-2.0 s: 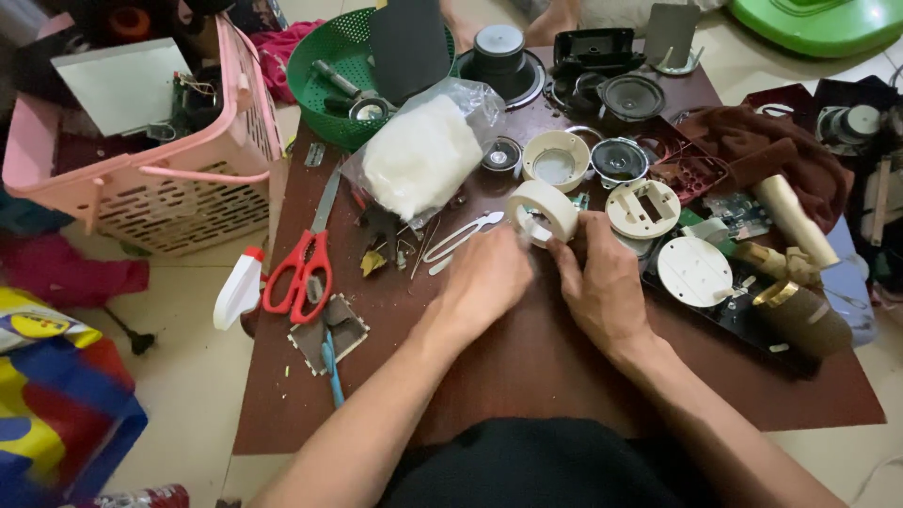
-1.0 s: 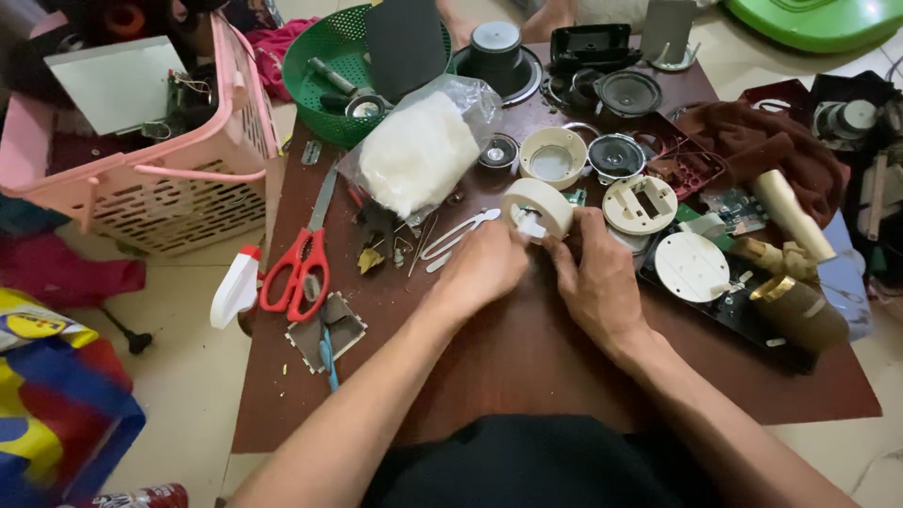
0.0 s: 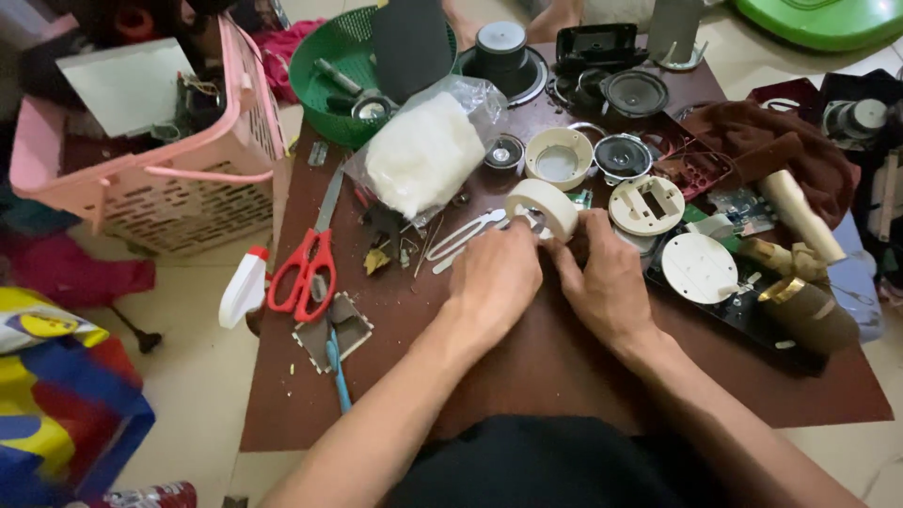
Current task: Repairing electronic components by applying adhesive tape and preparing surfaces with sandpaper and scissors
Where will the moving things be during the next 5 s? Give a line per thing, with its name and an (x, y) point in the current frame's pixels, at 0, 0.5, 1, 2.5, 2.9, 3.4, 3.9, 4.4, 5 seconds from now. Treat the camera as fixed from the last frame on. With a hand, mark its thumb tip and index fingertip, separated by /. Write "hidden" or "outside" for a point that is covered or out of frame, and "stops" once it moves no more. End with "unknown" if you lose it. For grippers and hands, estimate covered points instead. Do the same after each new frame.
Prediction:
cream plastic ring housing: (542, 210) (554, 213) (558, 214) (562, 216) (556, 208) (559, 211) (556, 212) (557, 211) (565, 210)
wooden-handled knife: hidden hidden hidden hidden (540, 230) (537, 228) (534, 226) (531, 224) (540, 267)
left hand: (531, 247)/(520, 245) (536, 248)/(528, 254) (525, 238)/(513, 239) (532, 248)/(528, 244) (531, 252)/(524, 252) (525, 239)/(515, 244) (541, 248)/(537, 262) (528, 241)/(517, 249) (537, 279)/(536, 290)
right hand: (546, 244)/(571, 227) (557, 235)/(581, 221) (553, 238)/(582, 227) (549, 225)/(582, 198) (558, 236)/(589, 221) (558, 241)/(586, 231) (555, 240)/(585, 230) (555, 240)/(585, 230) (581, 226)/(601, 185)

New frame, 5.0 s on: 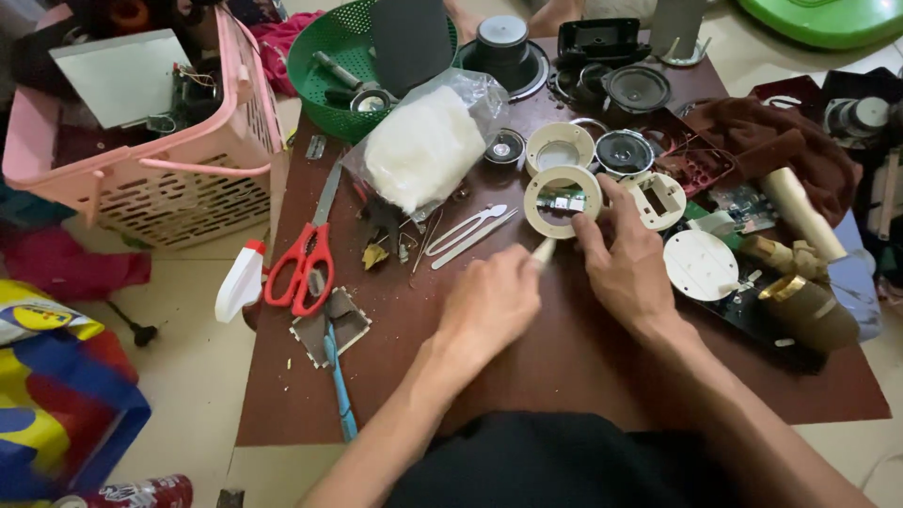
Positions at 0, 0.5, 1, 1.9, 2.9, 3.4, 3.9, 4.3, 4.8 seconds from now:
cream plastic ring housing: (562, 202) (540, 221) (536, 251) (543, 259) (535, 248) (535, 248) (543, 245) stops
wooden-handled knife: (536, 260) (436, 305) (409, 288) (465, 274) (461, 265) (462, 259) (473, 263) stops
left hand: (533, 271)/(532, 283) (486, 259)/(485, 256) (479, 256)/(482, 247) (511, 245)/(516, 227) (499, 231)/(508, 222) (514, 222)/(507, 216) (523, 222)/(515, 218) stops
right hand: (578, 218)/(598, 176) (539, 249)/(583, 194) (512, 283)/(565, 217) (526, 297)/(564, 213) (513, 277)/(556, 236) (516, 280)/(556, 236) (521, 284)/(559, 233) stops

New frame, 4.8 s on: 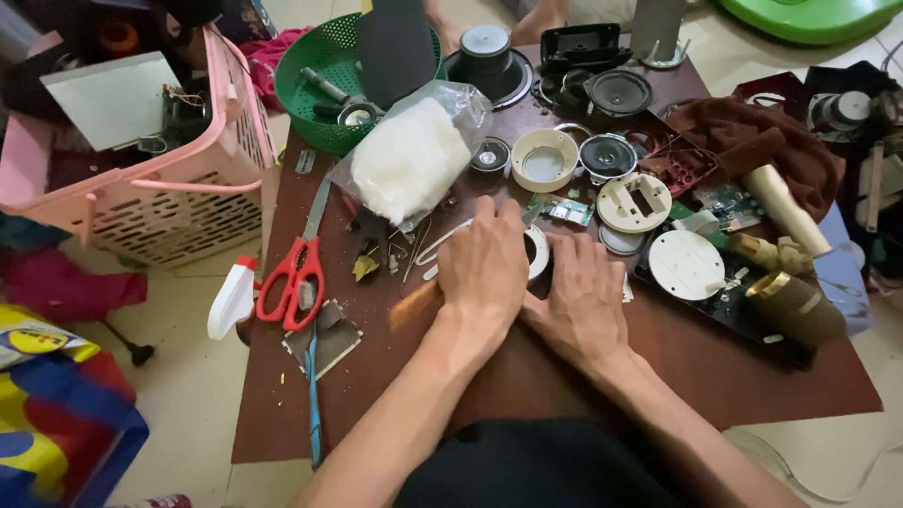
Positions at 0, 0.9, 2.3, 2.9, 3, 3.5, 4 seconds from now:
cream plastic ring housing: (532, 253) (507, 258) (536, 256) (535, 254) (535, 254) (535, 256) (545, 246)
wooden-handled knife: (463, 267) (479, 282) (420, 264) stops
left hand: (509, 231)/(505, 227) (497, 272)/(498, 269) (504, 250)/(495, 255) (502, 260)/(495, 265) (497, 249)/(491, 251) (493, 251)/(483, 255) (499, 255)/(489, 261)
right hand: (515, 287)/(546, 238) (548, 241)/(541, 262) (505, 286)/(543, 216) (511, 281)/(551, 216) (507, 283)/(551, 216) (510, 287)/(551, 217) (514, 263)/(574, 219)

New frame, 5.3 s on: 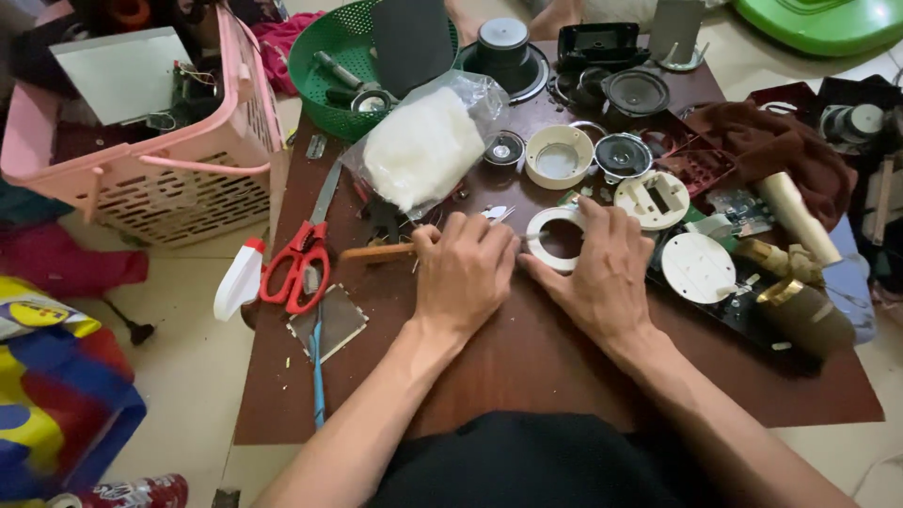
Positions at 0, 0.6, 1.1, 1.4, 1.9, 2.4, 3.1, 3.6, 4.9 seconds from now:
left hand: (515, 240)/(506, 242) (501, 227)/(493, 231) (499, 232)/(489, 233) (499, 231)/(491, 236) (503, 232)/(497, 234) (503, 233)/(499, 235) (514, 246)/(504, 245) (517, 241)/(510, 239) (510, 242)/(510, 235)
right hand: (526, 263)/(580, 193) (534, 271)/(565, 194) (516, 270)/(561, 206) (519, 268)/(563, 195) (518, 277)/(552, 205) (530, 269)/(560, 202) (525, 265)/(563, 203) (522, 273)/(565, 212) (528, 263)/(582, 207)

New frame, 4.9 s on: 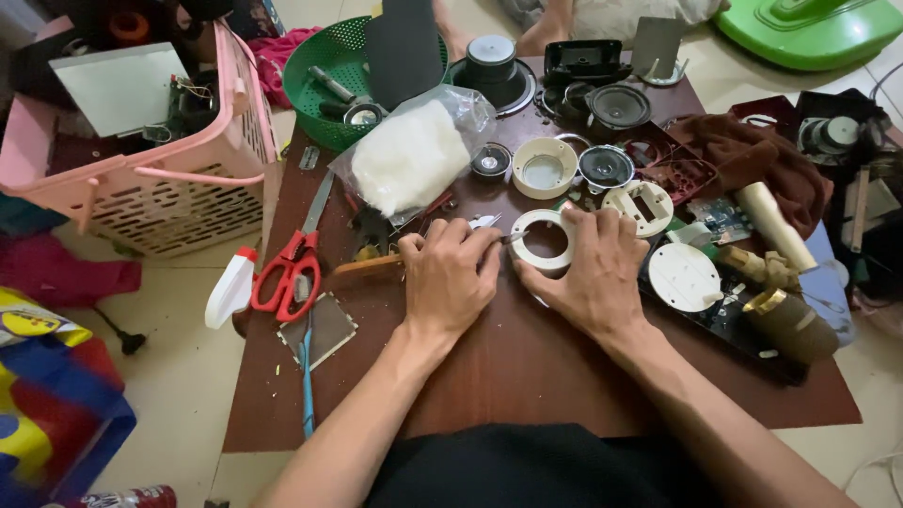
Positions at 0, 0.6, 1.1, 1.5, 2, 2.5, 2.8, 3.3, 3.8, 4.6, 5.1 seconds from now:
wooden-handled knife: (427, 253) (431, 236) (428, 275) (440, 281) (442, 295) (436, 289) (446, 284) (427, 291) (424, 281) (417, 281) (417, 281)
plastic bag of white stuffing: (413, 155) (413, 155) (413, 155) (413, 155) (413, 155) (413, 155) (413, 155) (413, 155) (413, 155) (404, 140) (452, 122)
left hand: (498, 246)/(497, 239) (501, 227)/(504, 227) (506, 264)/(505, 259) (516, 254)/(511, 251) (512, 254)/(506, 257) (494, 256)/(499, 239) (509, 259)/(518, 249) (477, 245)/(489, 227) (472, 251)/(471, 226) (407, 199)/(369, 179) (527, 215)/(504, 170)
right hand: (516, 267)/(568, 211) (528, 276)/(563, 190) (530, 276)/(560, 195) (529, 265)/(560, 195) (530, 262)/(566, 195) (527, 266)/(570, 193) (528, 266)/(570, 196) (524, 266)/(570, 197) (507, 279)/(546, 201) (502, 269)/(551, 199) (513, 268)/(555, 199)

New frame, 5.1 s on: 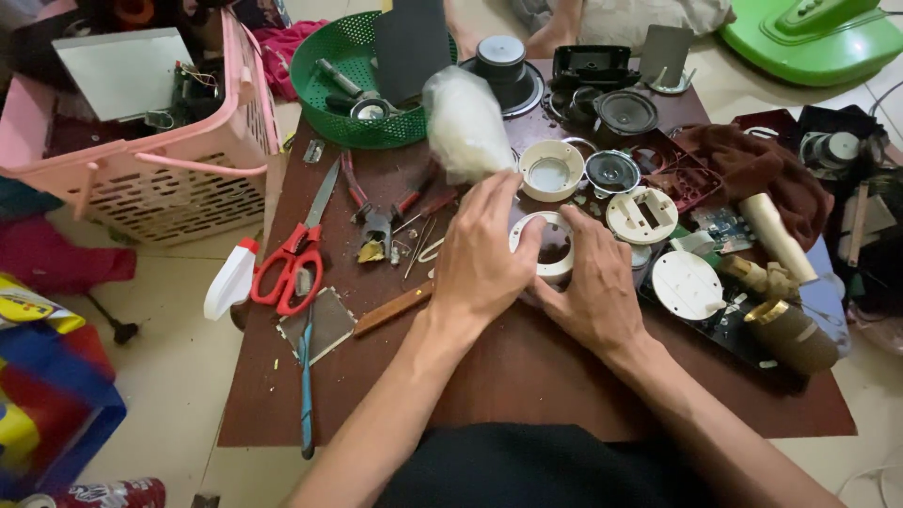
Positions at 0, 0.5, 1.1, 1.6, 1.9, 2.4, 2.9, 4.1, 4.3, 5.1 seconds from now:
cream plastic ring housing: (545, 246) (543, 245) (548, 240) (547, 242) (541, 245) (538, 251) (537, 258) (558, 316) stops
wooden-handled knife: (427, 289) (427, 289) (427, 289) (444, 285) (458, 277) stops
plastic bag of white stuffing: (467, 124) (444, 147) (444, 147) (444, 147) (444, 147) (444, 147) (444, 147) (444, 198) (432, 201) (460, 179)
dark sandpaper sheet: (412, 49) (412, 49) (412, 49) (412, 49) (412, 49) (412, 49) (412, 49) (412, 49) (390, 49) (380, 132)
left hand: (539, 220)/(517, 175) (420, 222)/(408, 207) (374, 228)/(374, 226) (445, 301)/(447, 281) (441, 277)/(432, 261) (399, 266)/(384, 235) (388, 259)/(393, 247) (402, 119)/(401, 129) (401, 135)/(410, 137) (400, 185)/(374, 181)
right hand: (520, 273)/(565, 205) (512, 272)/(561, 202) (515, 264)/(573, 196) (515, 268)/(572, 199) (513, 273)/(565, 202) (511, 283)/(554, 204) (509, 285)/(544, 210) (427, 257)/(441, 203) (432, 253)/(439, 202) (489, 202)/(482, 199)

